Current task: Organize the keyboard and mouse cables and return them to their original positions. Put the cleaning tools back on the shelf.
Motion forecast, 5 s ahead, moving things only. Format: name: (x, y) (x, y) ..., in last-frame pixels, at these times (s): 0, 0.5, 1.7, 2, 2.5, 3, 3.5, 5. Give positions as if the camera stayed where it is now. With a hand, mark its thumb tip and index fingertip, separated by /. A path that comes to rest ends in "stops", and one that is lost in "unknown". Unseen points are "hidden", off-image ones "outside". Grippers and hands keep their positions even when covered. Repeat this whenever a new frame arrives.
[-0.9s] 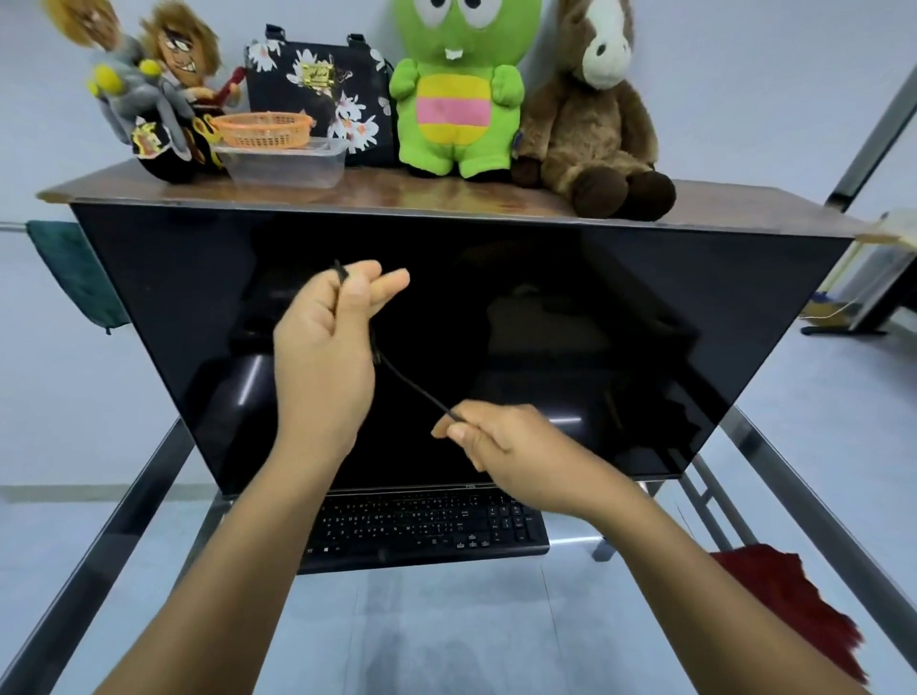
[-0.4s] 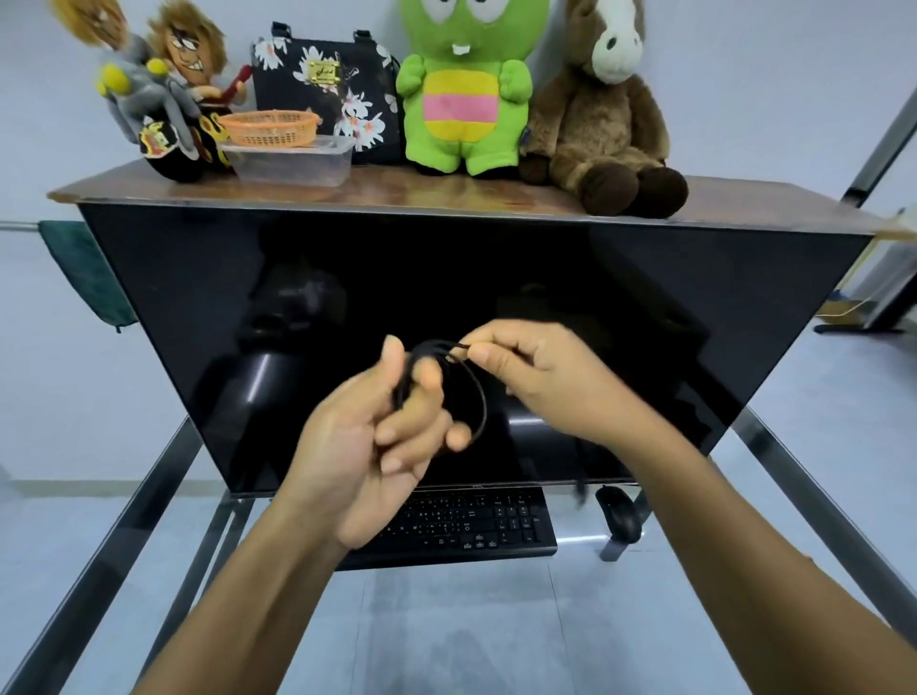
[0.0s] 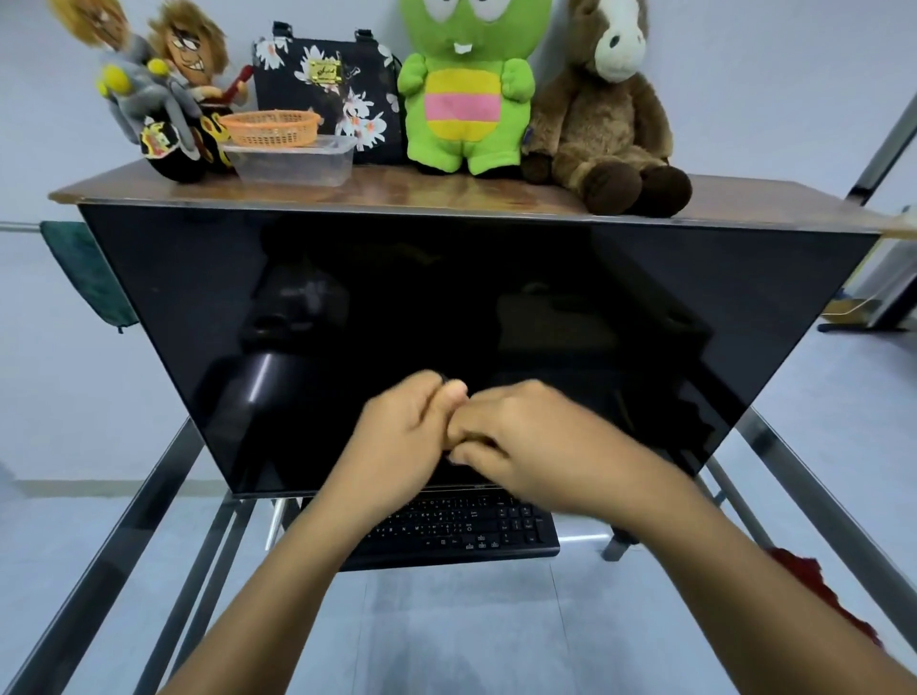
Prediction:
black cable: (451, 406) (461, 438) (595, 525) (592, 527) (581, 524) (580, 503) (584, 511) hidden
dark red cloth: (817, 585) (817, 585) (817, 585) (817, 585) (817, 585) (817, 585) (798, 606) (775, 184)
small yellow brush: hidden hidden (735, 564) (735, 564) (735, 564) (735, 564) (778, 601) (742, 206)
left hand: (452, 380)/(453, 420) (451, 373)/(442, 442) (574, 510)/(580, 512) (595, 550)/(579, 507) (597, 565)/(573, 512) (609, 560)/(583, 524) (738, 581)/(713, 593) (715, 193)/(723, 197)
right hand: (444, 449)/(443, 452) (461, 395)/(451, 409) (611, 513)/(605, 523) (608, 511)/(615, 534) (598, 591)/(589, 550) (632, 550)/(621, 522) (796, 580)/(824, 577) (771, 168)/(764, 172)

